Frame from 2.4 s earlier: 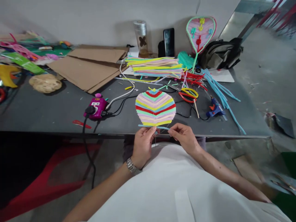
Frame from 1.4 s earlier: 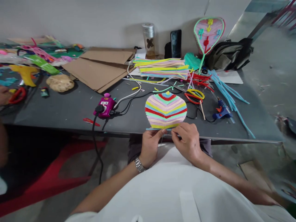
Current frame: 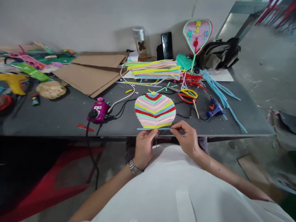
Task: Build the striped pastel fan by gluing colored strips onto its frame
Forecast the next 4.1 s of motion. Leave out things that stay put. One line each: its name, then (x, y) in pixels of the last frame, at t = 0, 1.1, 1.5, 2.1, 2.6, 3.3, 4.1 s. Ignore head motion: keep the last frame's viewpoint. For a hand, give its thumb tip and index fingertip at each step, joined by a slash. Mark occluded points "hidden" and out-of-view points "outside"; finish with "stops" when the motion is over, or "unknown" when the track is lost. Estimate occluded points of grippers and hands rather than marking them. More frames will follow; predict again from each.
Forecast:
striped pastel fan on wire frame: (155, 112) (153, 111) (156, 109) (156, 113) (155, 114) (156, 113) (161, 110)
short light blue pipe cleaner strip: (155, 129) (152, 129) (152, 123) (149, 126) (148, 129) (154, 119) (160, 111)
left hand: (159, 129)/(156, 132) (158, 128)/(158, 130) (154, 127)/(152, 125) (151, 126)/(149, 131) (155, 132)/(149, 138) (151, 133)/(150, 130) (166, 124)/(162, 120)
right hand: (172, 128)/(172, 131) (160, 128)/(160, 133) (161, 125)/(160, 128) (158, 129)/(158, 131) (156, 137)/(157, 143) (162, 122)/(160, 126) (168, 116)/(163, 118)

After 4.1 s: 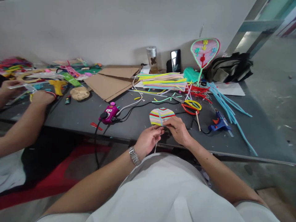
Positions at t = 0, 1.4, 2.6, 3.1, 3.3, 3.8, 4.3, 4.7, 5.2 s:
short light blue pipe cleaner strip: (160, 119) hidden hidden hidden hidden (151, 128) (152, 127) stops
left hand: (163, 132)/(161, 128) (161, 133)/(156, 136) (159, 132)/(155, 136) (161, 133)/(157, 136) (161, 133)/(158, 137) (162, 133)/(159, 138) (161, 132)/(157, 135) stops
right hand: (167, 125)/(163, 126) (167, 129)/(163, 133) (165, 130)/(164, 134) (161, 129)/(161, 131) (155, 126)/(157, 129) (156, 126)/(157, 131) (165, 132)/(165, 136) (164, 132)/(165, 137) (167, 131)/(164, 134)

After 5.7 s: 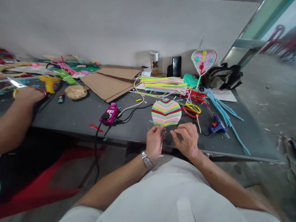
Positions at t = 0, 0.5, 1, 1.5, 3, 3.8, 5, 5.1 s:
striped pastel fan on wire frame: (166, 113) (169, 116) (165, 119) stops
blue hot glue gun: (218, 126) (218, 126) (218, 126) (218, 126) (190, 133) (184, 136) stops
left hand: (166, 124)/(163, 130) (170, 127)/(167, 131) (161, 130)/(163, 130) (164, 131)/(166, 131) stops
right hand: (172, 130)/(173, 133) (171, 124)/(174, 128) (166, 124)/(170, 128) (176, 130)/(178, 127) (189, 140)/(191, 140) (181, 141)/(182, 142) stops

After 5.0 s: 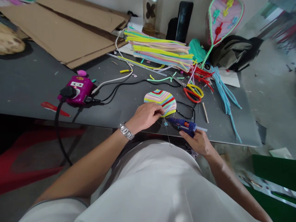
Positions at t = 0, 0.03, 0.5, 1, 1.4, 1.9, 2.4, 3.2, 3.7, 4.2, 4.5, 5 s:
blue hot glue gun: (185, 126) (185, 126) (184, 127) (224, 123) (220, 122) stops
left hand: (159, 114)/(162, 115) (159, 114)/(162, 115) (159, 114)/(162, 115) (160, 114)/(162, 116) (160, 115)/(162, 117) (159, 118)/(161, 121) (160, 117)/(162, 119) (156, 116)/(160, 119) stops
right hand: (180, 132)/(180, 131) (180, 132)/(180, 131) (180, 133)/(181, 131) (223, 121)/(219, 123) (222, 129)/(223, 125) (168, 120)/(167, 120) (171, 117)/(169, 120) (170, 113)/(168, 117) stops

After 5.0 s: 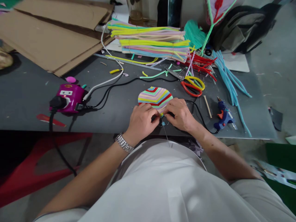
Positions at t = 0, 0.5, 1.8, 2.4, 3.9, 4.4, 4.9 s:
left hand: (157, 116)/(156, 118) (156, 116)/(157, 116) (157, 115)/(157, 116) (158, 115)/(157, 116) (148, 118)/(154, 118) stops
right hand: (167, 113)/(165, 116) (165, 114)/(166, 117) (164, 113)/(165, 115) (164, 113)/(164, 114) (174, 110)/(168, 113) stops

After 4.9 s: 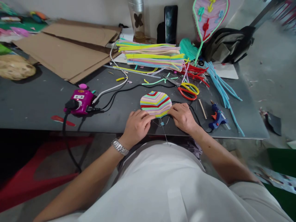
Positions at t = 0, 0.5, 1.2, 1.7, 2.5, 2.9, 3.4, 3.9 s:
left hand: (148, 119)/(154, 119) (147, 118)/(150, 119) (134, 110)/(137, 108) (136, 117)/(138, 116) (140, 126)/(143, 126) (159, 137)/(160, 140) (147, 117)/(150, 118) (157, 113)/(158, 115)
right hand: (173, 112)/(167, 115) (172, 112)/(168, 115) (173, 118)/(171, 119) (173, 127)/(170, 129) (165, 139)/(168, 142) (167, 140)/(167, 144) (165, 138)/(167, 137) (163, 138)/(166, 138)

